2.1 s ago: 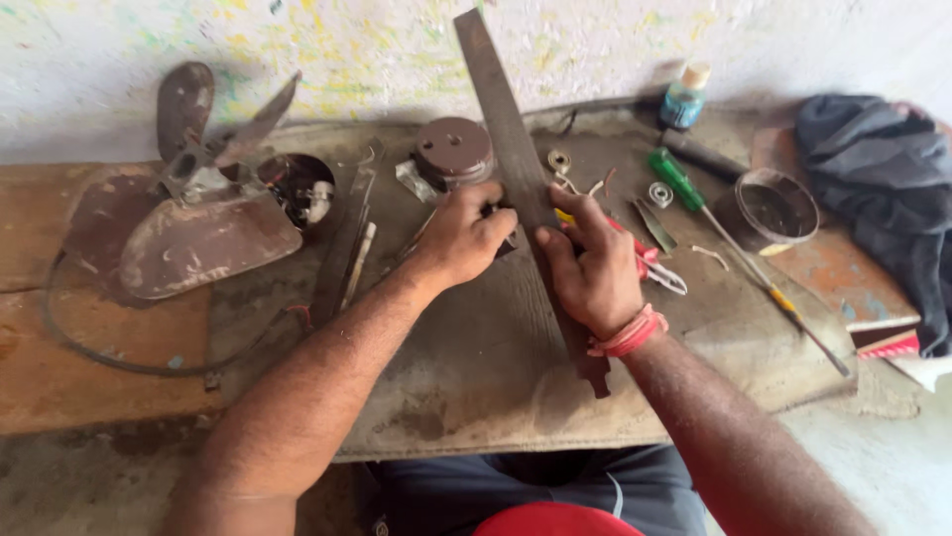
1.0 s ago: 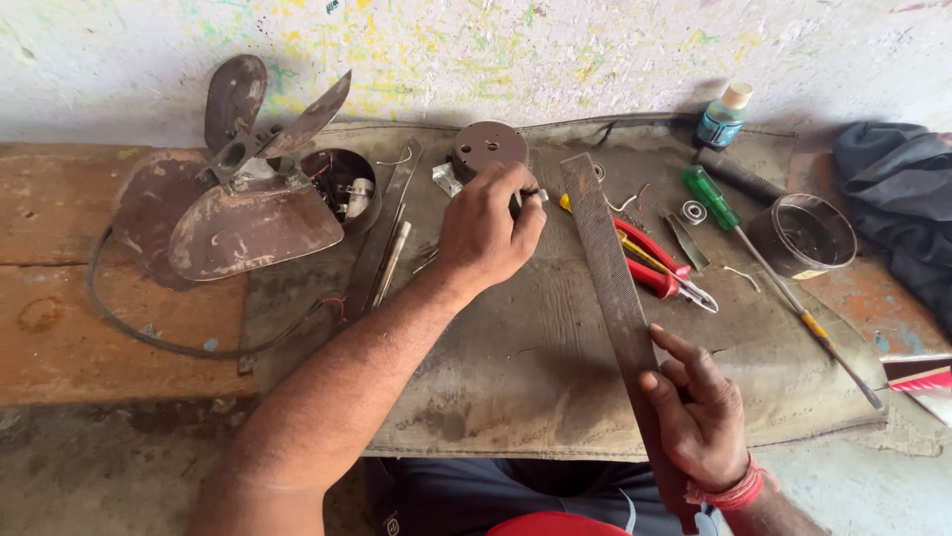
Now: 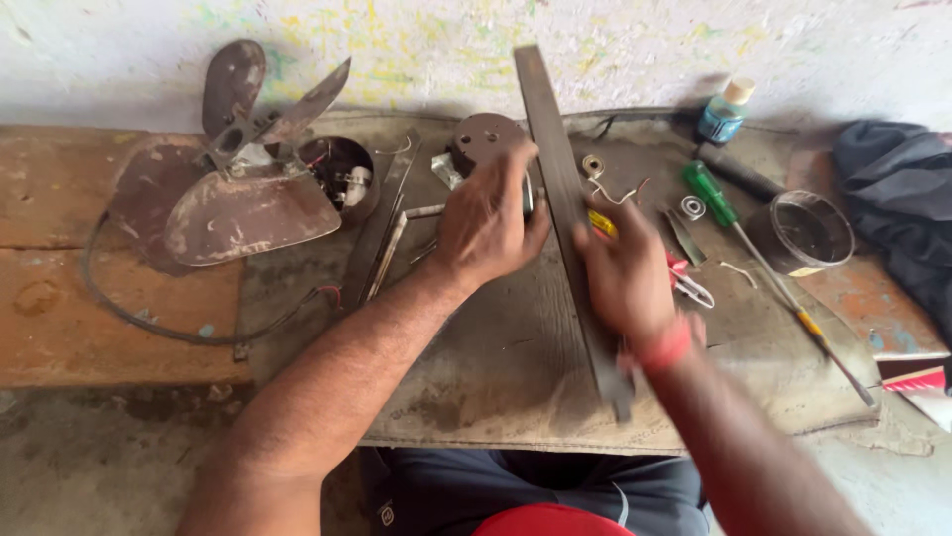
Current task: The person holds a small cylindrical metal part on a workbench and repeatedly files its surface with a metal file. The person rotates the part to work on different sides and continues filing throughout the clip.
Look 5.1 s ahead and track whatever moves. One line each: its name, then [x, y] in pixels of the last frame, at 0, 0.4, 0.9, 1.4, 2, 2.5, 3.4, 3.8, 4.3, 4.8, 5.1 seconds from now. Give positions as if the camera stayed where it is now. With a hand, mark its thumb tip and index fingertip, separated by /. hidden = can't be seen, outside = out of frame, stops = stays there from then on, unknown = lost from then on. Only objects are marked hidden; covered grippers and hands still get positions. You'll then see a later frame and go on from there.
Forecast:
long flat metal file: [570, 226] [648, 252] [612, 340] [560, 262] [581, 173] [602, 308] [596, 311] [539, 172] [552, 213] [590, 244] [587, 250]
cylindrical metal rotor with shaft: [503, 199] [497, 187] [503, 190] [474, 167] [480, 169] [482, 172] [478, 180] [488, 185] [491, 202] [484, 177] [487, 195]
left hand: [540, 196]/[529, 145] [533, 183]/[513, 128] [530, 190]/[507, 137] [506, 167]/[475, 106] [518, 158]/[496, 95] [513, 168]/[479, 101] [509, 174]/[480, 124] [521, 190]/[482, 108] [532, 200]/[520, 131] [514, 158]/[496, 146] [515, 177]/[503, 170]
right hand: [582, 233]/[588, 207] [665, 301]/[673, 264] [636, 379]/[640, 335] [577, 288]/[583, 242] [604, 189]/[601, 160] [623, 338]/[625, 297] [612, 344]/[618, 292] [552, 192]/[564, 153] [553, 195]/[561, 167] [605, 253]/[605, 221] [602, 259]/[601, 226]

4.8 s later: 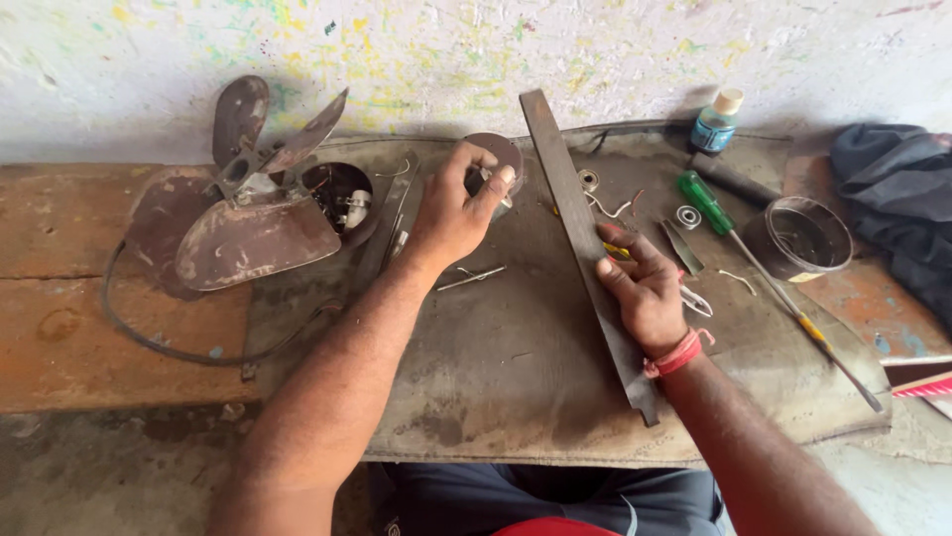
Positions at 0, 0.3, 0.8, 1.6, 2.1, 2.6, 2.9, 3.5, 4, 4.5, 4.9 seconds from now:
long flat metal file: [588, 253] [586, 259] [586, 258] [578, 279] [533, 211] [546, 220] [610, 246] [614, 352] [582, 334] [641, 251] [714, 275]
cylindrical metal rotor with shaft: [479, 191] [483, 208] [488, 213] [478, 220] [479, 237] [488, 216] [492, 203] [492, 211] [488, 207] [507, 217] [491, 217]
left hand: [508, 172]/[490, 161] [510, 190]/[499, 184] [510, 196]/[505, 192] [498, 195]/[499, 200] [509, 207]/[508, 178] [523, 213]/[506, 144] [527, 203]/[501, 134] [515, 212]/[490, 148] [510, 217]/[466, 133] [536, 228]/[549, 182] [532, 210]/[515, 203]
right hand: [603, 262]/[602, 230] [601, 268]/[599, 235] [598, 270]/[598, 234] [587, 310]/[589, 268] [535, 237]/[546, 190] [549, 219]/[561, 187] [632, 273]/[632, 234] [633, 388]/[636, 340] [590, 358]/[597, 313] [651, 233]/[648, 215] [705, 267]/[722, 240]

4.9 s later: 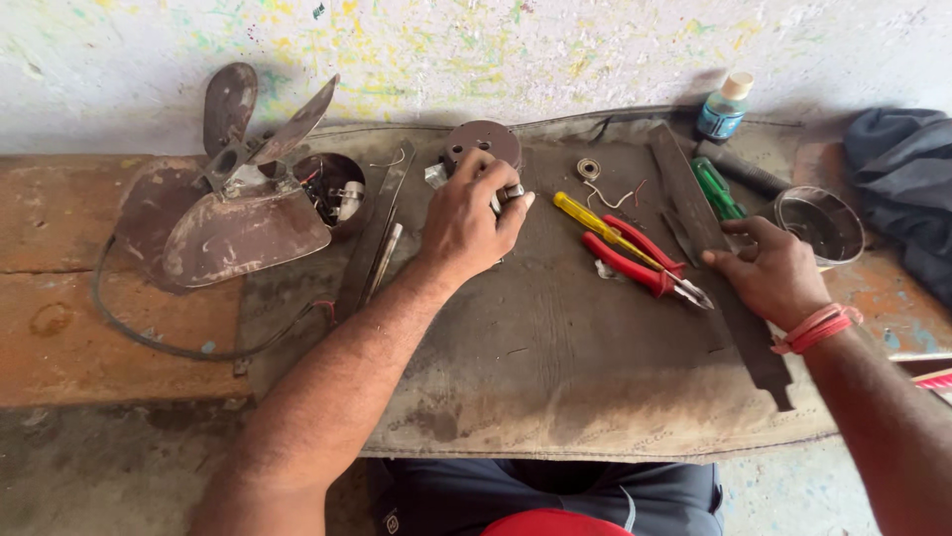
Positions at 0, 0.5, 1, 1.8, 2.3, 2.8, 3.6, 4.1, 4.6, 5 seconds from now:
long flat metal file: [718, 264] [703, 248] stops
cylindrical metal rotor with shaft: [488, 205] [494, 233] [502, 234] [502, 233] [496, 208] [504, 193] [528, 167] [535, 162] [530, 164] [527, 175]
folded dark sandpaper strip: [678, 235] hidden hidden [549, 179] [546, 187] [537, 193] hidden hidden hidden hidden
left hand: [530, 198]/[512, 190] [559, 226]/[524, 226] [537, 195]/[522, 205] [526, 278]/[517, 221] [501, 241]/[516, 178] [501, 210]/[533, 172] [562, 148]/[536, 125] [585, 178]/[524, 121] [583, 173]/[520, 132] [560, 186]/[515, 154]
right hand: [709, 255]/[728, 227] [668, 238]/[684, 224] [670, 225]/[691, 216] [559, 213]/[550, 204] [547, 215]/[540, 212] [535, 219]/[535, 199] [530, 207]/[532, 197] [538, 215]/[543, 201] [531, 205]/[535, 211] [527, 211]/[542, 221]

